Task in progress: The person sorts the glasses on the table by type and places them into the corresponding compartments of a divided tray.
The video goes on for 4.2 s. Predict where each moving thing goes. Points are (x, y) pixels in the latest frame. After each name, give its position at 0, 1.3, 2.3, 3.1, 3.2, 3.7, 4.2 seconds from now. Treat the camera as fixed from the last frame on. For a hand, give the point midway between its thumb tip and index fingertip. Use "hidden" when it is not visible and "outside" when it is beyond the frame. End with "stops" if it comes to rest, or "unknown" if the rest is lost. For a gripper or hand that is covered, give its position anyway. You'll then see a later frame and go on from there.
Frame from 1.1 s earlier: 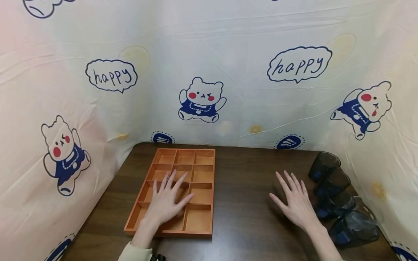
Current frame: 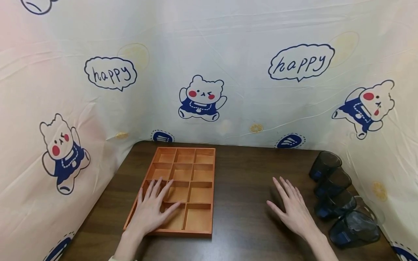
left hand: (170, 191) (165, 196) (165, 199) (158, 202) stops
right hand: (264, 189) (266, 193) (272, 198) (277, 202) (278, 202) (282, 206) (287, 208)

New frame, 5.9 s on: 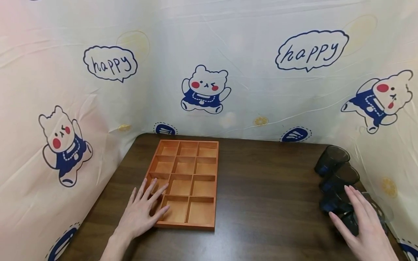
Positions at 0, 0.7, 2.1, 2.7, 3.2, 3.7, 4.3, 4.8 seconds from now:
right hand: (335, 198) (353, 201) (362, 209) unknown

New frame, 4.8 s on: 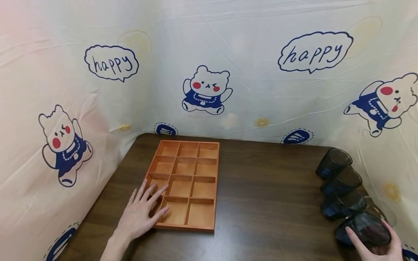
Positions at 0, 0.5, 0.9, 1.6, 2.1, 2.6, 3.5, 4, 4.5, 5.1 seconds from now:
dark smoky-blue glass tumbler: (362, 230) (362, 230) (361, 229) (355, 230) (350, 230) (338, 227) (318, 209) (308, 203) (302, 200) (298, 198)
right hand: (363, 224) (359, 223) (355, 222) (349, 221) (345, 221) (335, 221) (315, 202) (305, 196) (300, 194) (296, 190)

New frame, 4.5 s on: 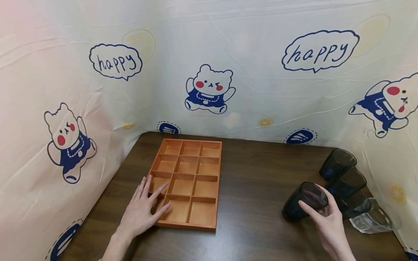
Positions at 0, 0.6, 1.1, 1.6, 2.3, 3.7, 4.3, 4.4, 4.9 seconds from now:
dark smoky-blue glass tumbler: (305, 201) (301, 199) (294, 194) (289, 190) (281, 185) (269, 176) (267, 173) (266, 172) (261, 166)
right hand: (302, 194) (298, 191) (294, 186) (287, 181) (279, 176) (267, 167) (264, 163) (263, 162) (258, 156)

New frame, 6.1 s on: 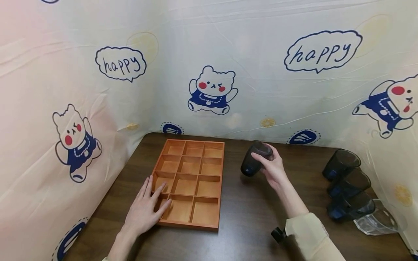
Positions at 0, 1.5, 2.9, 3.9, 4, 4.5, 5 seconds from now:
dark smoky-blue glass tumbler: (256, 158) (245, 153) (233, 145) (224, 139) (224, 140) (221, 140) (220, 141)
right hand: (253, 149) (241, 143) (231, 136) (221, 132) (220, 132) (216, 133) (215, 134)

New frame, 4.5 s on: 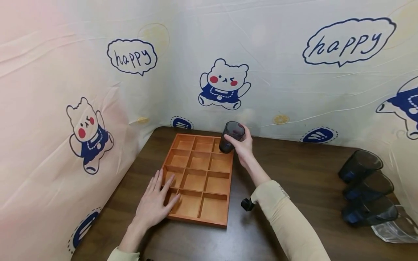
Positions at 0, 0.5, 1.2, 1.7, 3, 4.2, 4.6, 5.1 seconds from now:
dark smoky-blue glass tumbler: (232, 137) (230, 137) (228, 139) (227, 139) (224, 140) stops
right hand: (227, 129) (225, 130) (222, 133) (221, 134) (216, 137) (217, 136) (219, 135) (225, 134)

